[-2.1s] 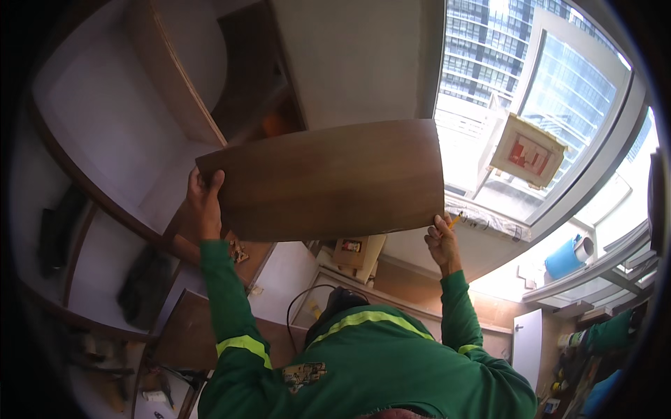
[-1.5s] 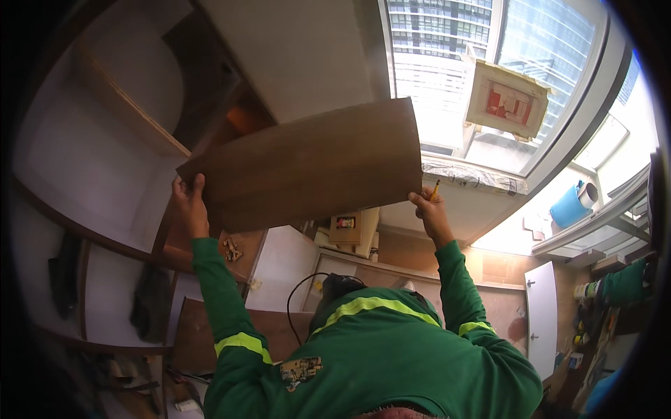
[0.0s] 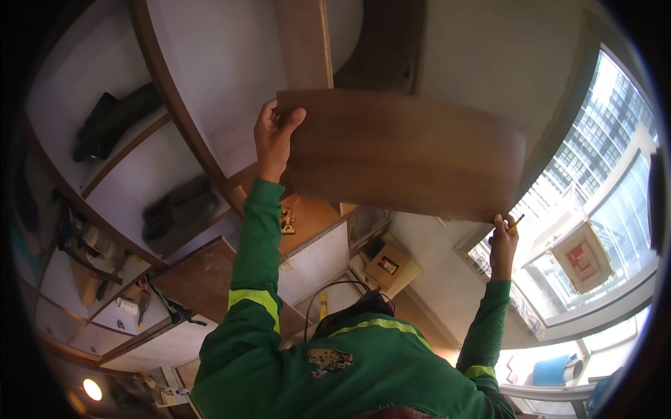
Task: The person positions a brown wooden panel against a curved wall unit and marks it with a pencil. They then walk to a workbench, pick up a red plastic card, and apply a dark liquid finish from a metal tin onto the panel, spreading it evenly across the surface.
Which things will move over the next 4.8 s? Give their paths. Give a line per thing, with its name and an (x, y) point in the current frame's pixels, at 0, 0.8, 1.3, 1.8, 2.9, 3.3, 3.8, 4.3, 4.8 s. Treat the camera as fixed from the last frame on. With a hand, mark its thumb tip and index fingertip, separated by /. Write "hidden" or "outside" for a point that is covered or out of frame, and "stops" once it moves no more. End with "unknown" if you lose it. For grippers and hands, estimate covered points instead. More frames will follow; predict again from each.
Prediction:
brown wooden panel: (403, 153) (335, 13) (338, 25) (327, 21) (312, 14) (301, 10) (315, 13) (326, 2) (326, 22)
yellow pencil: (515, 223) outside outside outside outside outside outside outside outside
left hand: (301, 107)/(290, 96) (284, 96)/(295, 95) (292, 120)/(301, 115) (294, 97)/(278, 112) (301, 42)/(278, 40) (358, 65)/(321, 35) (326, 6)/outside outside (305, 44)/(298, 52)
right hand: (500, 213)/(499, 212) outside outside outside outside outside outside outside outside

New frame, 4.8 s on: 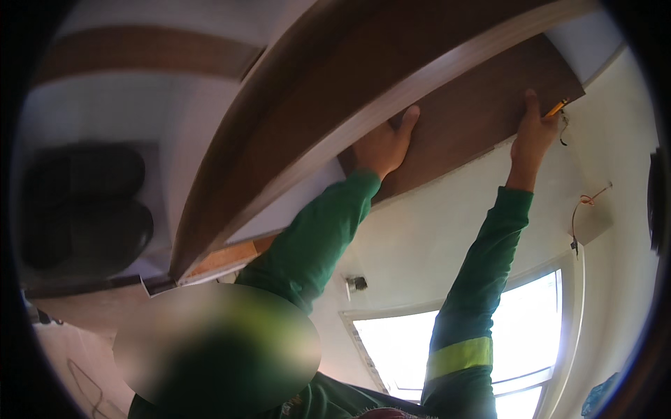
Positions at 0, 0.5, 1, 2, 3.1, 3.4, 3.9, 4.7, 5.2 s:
brown wooden panel: (456, 117) (460, 126) (454, 155) (446, 157) (451, 101) (452, 97) (457, 88) (458, 104) (467, 98)
yellow pencil: (556, 109) (551, 113) hidden hidden (466, 50) (477, 78) (554, 100) (532, 111) (533, 116)
left hand: (422, 113)/(385, 90) (392, 110)/(363, 89) (394, 106)/(357, 93) (385, 104)/(365, 90) (372, 107)/(332, 103) (375, 105)/(338, 98) (398, 109)/(375, 87) (483, 48)/(470, 20) (508, 33)/(491, 5)
right hand: (530, 90)/(542, 94) (530, 94)/(545, 93) (498, 90)/(479, 63) (444, 85)/(436, 68) (486, 51)/(488, 33) (500, 84)/(508, 70) (546, 85)/(563, 111) (523, 92)/(531, 99) (524, 93)/(530, 103)

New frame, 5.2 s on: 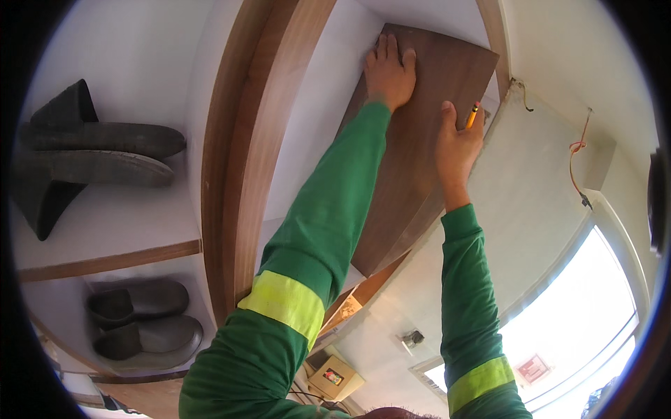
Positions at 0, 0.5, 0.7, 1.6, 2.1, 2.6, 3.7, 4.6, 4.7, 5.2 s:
brown wooden panel: (411, 141) (401, 158) (394, 164) (405, 154) (403, 145) (406, 148) (410, 149) (416, 151) (417, 158) (424, 161)
yellow pencil: (472, 116) (482, 106) (479, 101) (459, 107) (460, 110) (463, 111) (523, 163) (446, 51) (440, 49) (449, 45)
left hand: (412, 56)/(389, 39) (370, 186)/(335, 179) (358, 184)/(321, 179) (401, 87)/(378, 68) (414, 48)/(388, 29) (417, 57)/(390, 35) (408, 107)/(381, 80) (409, 107)/(385, 82) (407, 106)/(386, 84) (390, 102)/(385, 84)
right hand: (449, 105)/(465, 105) (451, 96)/(475, 94) (446, 95)/(470, 95) (445, 104)/(469, 96) (446, 106)/(471, 96) (444, 105)/(470, 95) (512, 138)/(497, 134) (430, 54)/(435, 51) (428, 52)/(433, 50) (433, 51)/(444, 48)

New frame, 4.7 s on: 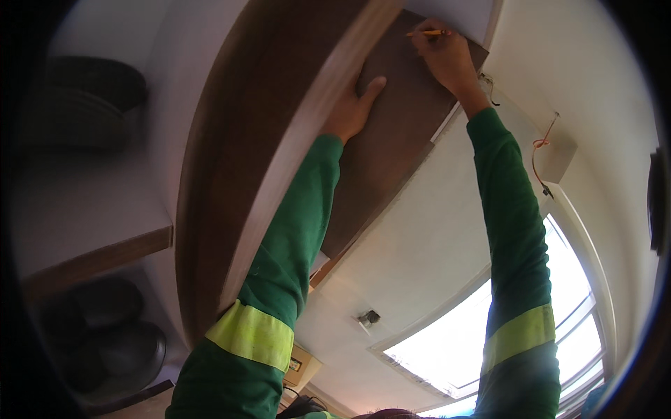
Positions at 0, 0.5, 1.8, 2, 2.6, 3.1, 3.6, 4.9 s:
brown wooden panel: (386, 136) (391, 139) (398, 148) (405, 149) (407, 153) (406, 165) (399, 126) (365, 123)
yellow pencil: (430, 34) (437, 32) hidden hidden hidden hidden (525, 116) (436, 86)
left hand: (384, 82)/(362, 58) (364, 77)/(360, 58) (351, 75)/(349, 58) (359, 76)/(356, 58) (356, 75)/(353, 57) (354, 75)/(350, 57) (358, 76)/(353, 62) (360, 191)/(317, 143)
right hand: (417, 34)/(421, 34) (419, 34)/(429, 34) (423, 32)/(425, 30) (435, 35)/(435, 29) (429, 38)/(428, 27) (412, 43)/(414, 32) (505, 87)/(498, 88) (431, 74)/(441, 81)

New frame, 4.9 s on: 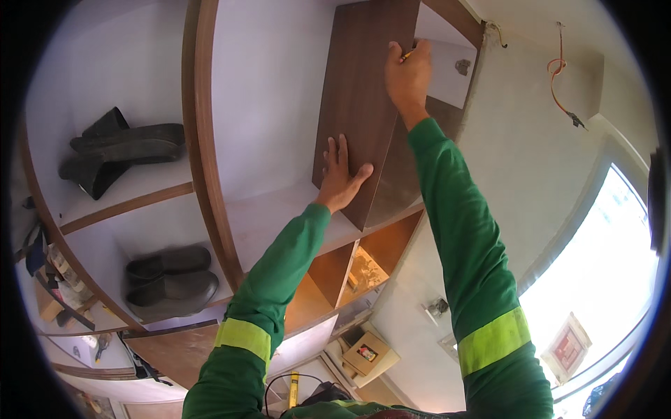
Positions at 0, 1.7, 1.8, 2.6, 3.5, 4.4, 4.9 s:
brown wooden panel: (362, 110) (361, 147) stops
left hand: (376, 168)/(339, 137) (374, 164)/(309, 129) (375, 164)/(309, 127) (355, 176)/(293, 129) (303, 220)/(252, 198) outside unknown
right hand: (394, 46)/(411, 48) outside outside (405, 417)/(401, 418) (268, 233)/(269, 213) (409, 414)/(405, 407) (354, 406)/(360, 404)

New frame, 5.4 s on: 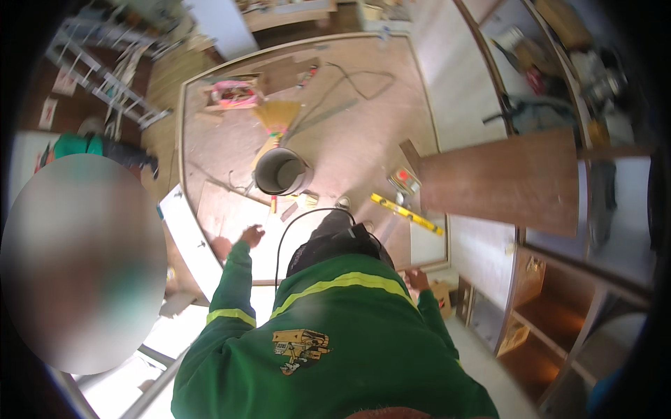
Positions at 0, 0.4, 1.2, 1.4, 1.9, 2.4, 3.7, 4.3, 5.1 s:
left hand: (265, 232)/(262, 226) (313, 278)/(317, 279) (261, 155)/(265, 154) (291, 135)/(302, 134) (268, 123)/(287, 120) (288, 94)/(276, 102) (310, 158)/(301, 181) (172, 115)/(165, 116) (127, 111)/(131, 104)
right hand: (405, 270)/(403, 275) (424, 251)/(425, 254) (396, 115)/(398, 119) (400, 119)/(403, 119) (309, 42)/(315, 52) (292, 56)/(298, 62) (256, 66)/(261, 70) (241, 45)/(246, 48) (248, 87)/(248, 87)

